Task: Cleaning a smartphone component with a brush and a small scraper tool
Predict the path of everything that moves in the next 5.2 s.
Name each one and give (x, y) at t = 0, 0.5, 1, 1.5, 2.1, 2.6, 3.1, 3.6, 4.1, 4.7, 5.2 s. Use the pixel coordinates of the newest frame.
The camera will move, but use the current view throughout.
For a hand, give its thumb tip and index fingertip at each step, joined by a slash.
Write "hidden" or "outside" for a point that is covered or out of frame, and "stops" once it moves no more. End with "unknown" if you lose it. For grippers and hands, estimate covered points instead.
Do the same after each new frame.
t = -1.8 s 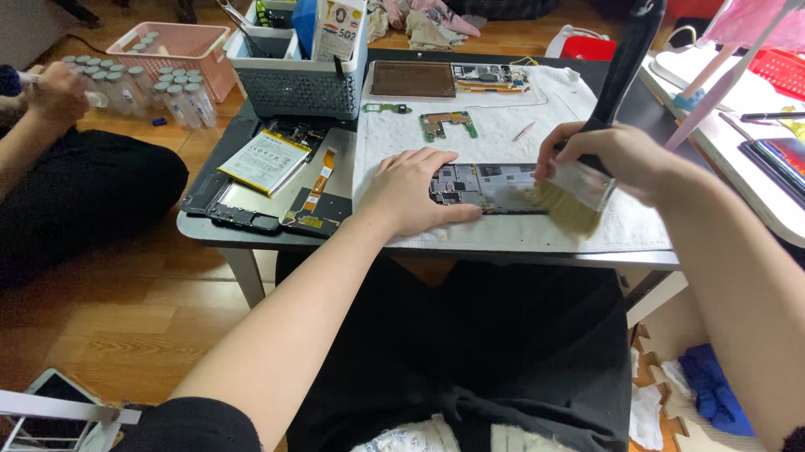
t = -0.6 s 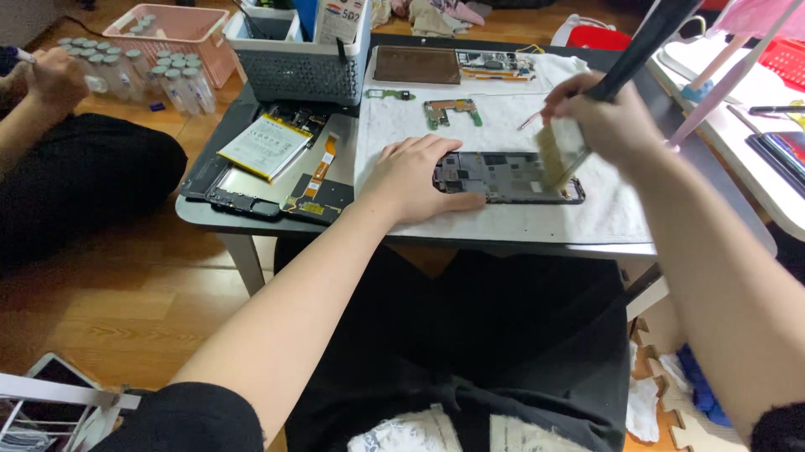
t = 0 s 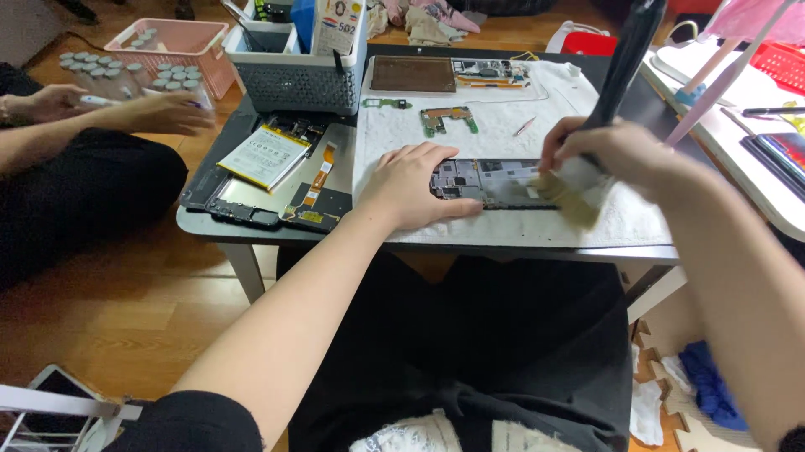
wide paintbrush with black handle: (606, 113) (617, 114) (631, 125) (638, 109) (629, 128) (598, 112) (618, 124) (628, 118) (637, 102) (614, 126) (591, 115)
right hand: (560, 159)/(549, 160) (572, 139)/(562, 136) (587, 157)/(570, 160) (598, 125)/(583, 117) (588, 168)/(569, 169) (560, 124)/(546, 126) (573, 152)/(554, 158) (583, 135)/(568, 137) (589, 129)/(572, 133) (571, 159)/(551, 167) (555, 133)/(535, 131)

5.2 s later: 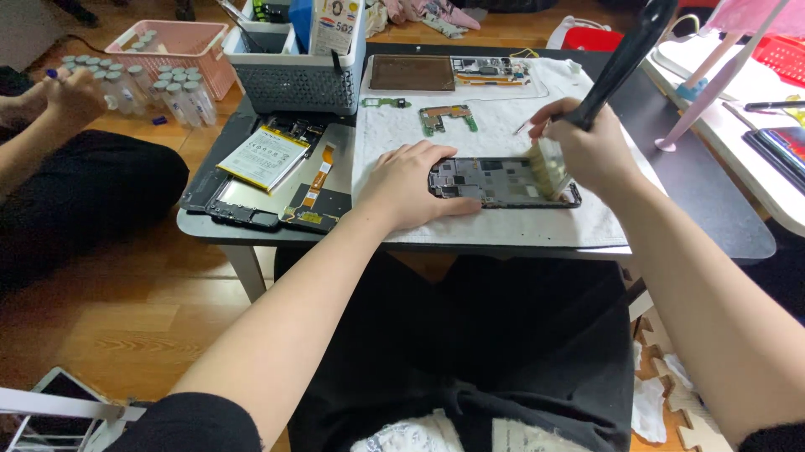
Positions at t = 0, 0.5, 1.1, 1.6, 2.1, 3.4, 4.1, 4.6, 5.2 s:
wide paintbrush with black handle: (589, 110) (615, 115) (479, 151) (476, 133) (540, 129) (507, 90) (475, 84) (483, 106) (465, 120)
smartphone chassis frame: (504, 182) (504, 182) (476, 182) (502, 182) (503, 182) (504, 181) (499, 182) (500, 190) (519, 180)
left hand: (483, 202)/(456, 152) (479, 207)/(449, 153) (483, 209)/(453, 153) (479, 205)/(450, 146) (480, 210)/(449, 147) (478, 207)/(457, 143) (487, 214)/(441, 128) (483, 218)/(448, 149) (478, 207)/(430, 100)
right hand: (553, 130)/(533, 128) (561, 158)/(538, 155) (485, 166)/(490, 156) (459, 135)/(464, 147) (518, 144)/(511, 143) (469, 106)/(460, 115) (441, 105)/(429, 104) (452, 132)/(436, 130) (445, 139)/(424, 112)

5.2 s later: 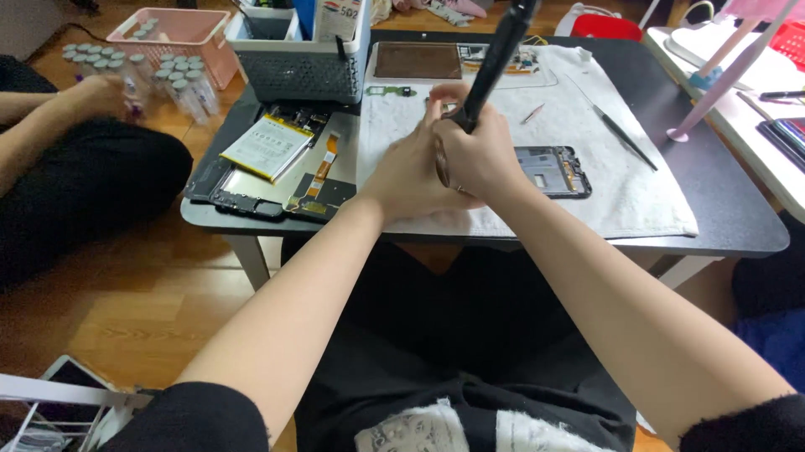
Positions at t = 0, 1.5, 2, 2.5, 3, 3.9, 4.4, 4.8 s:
wide paintbrush with black handle: (470, 110) (683, 154) (515, 83) (521, 109) (600, 88) (524, 104) (617, 84) (484, 74)
smartphone chassis frame: (526, 172) (488, 156) (480, 171) (488, 170) (491, 169) (494, 172) (492, 168) (485, 172)
left hand: (484, 199)/(435, 90) (458, 196)/(420, 109) (461, 192)/(421, 100) (461, 207)/(419, 99) (457, 204)/(414, 97) (458, 207)/(416, 93) (457, 205)/(417, 98) (461, 203)/(413, 87)
right hand: (450, 130)/(429, 103) (686, 121)/(652, 117) (467, 86)/(470, 75) (468, 122)/(467, 109) (559, 107)/(557, 93) (471, 116)/(469, 108) (565, 102)/(566, 89) (441, 90)/(434, 92)

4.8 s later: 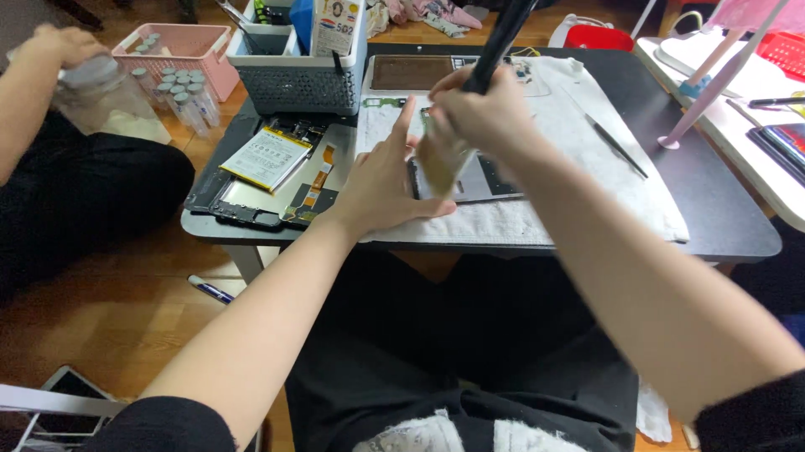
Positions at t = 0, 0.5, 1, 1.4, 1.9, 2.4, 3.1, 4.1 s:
wide paintbrush with black handle: (478, 85) (519, 119) (586, 88) (438, 103) (459, 96) (489, 106) (516, 107) (591, 100)
left hand: (457, 210)/(409, 97) (454, 214)/(418, 107) (453, 212)/(417, 113) (452, 207)/(402, 106) (456, 215)/(421, 120) (456, 209)/(425, 115) (457, 207)/(428, 121) (455, 207)/(429, 129)
right hand: (437, 101)/(430, 102) (468, 138)/(465, 126) (545, 115)/(541, 106) (419, 109)/(410, 113) (432, 119)/(420, 110) (463, 114)/(452, 120) (495, 126)/(479, 134) (554, 126)/(550, 130)

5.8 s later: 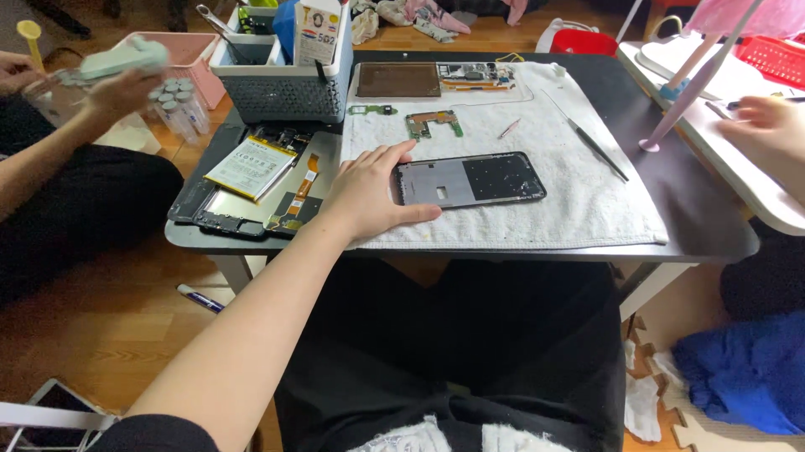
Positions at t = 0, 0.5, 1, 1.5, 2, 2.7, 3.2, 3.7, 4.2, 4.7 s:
pink toothbrush with suction base: (692, 89) (685, 91) (684, 90) (605, 76) (467, 141) (475, 173) (469, 175) (485, 161) (479, 194) (481, 193)
left hand: (441, 215)/(413, 144) (439, 212)/(416, 141) (441, 212)/(416, 140) (440, 210)/(411, 130) (444, 194)/(383, 107) (443, 215)/(410, 132) (443, 214)/(416, 140) (440, 207)/(415, 146) (448, 213)/(416, 147) (445, 214)/(415, 144)

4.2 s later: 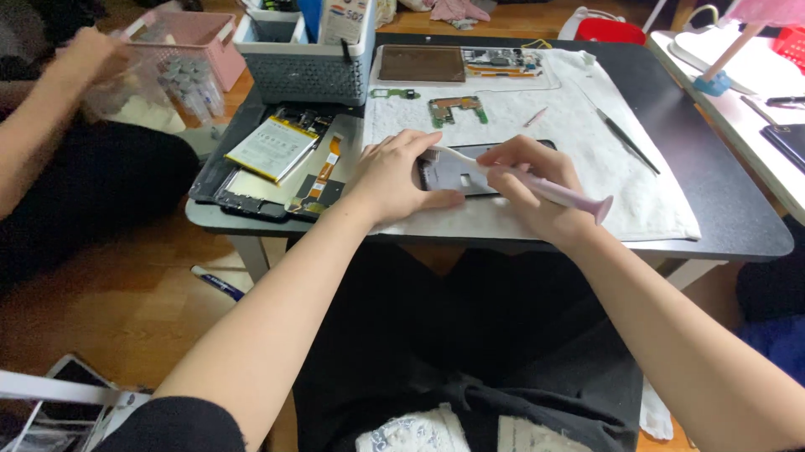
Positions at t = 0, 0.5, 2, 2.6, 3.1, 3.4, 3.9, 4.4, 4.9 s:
pink toothbrush with suction base: (518, 180) (519, 178) (483, 210) (477, 211) (493, 212) (485, 228) (488, 245) (499, 248) (520, 244)
right hand: (490, 171)/(484, 157) (491, 171)/(477, 157) (458, 201)/(456, 197) (462, 197)/(457, 195) (468, 206)/(468, 203) (466, 216)/(463, 213) (468, 230)/(464, 224) (482, 237)/(473, 226) (497, 229)/(488, 218)

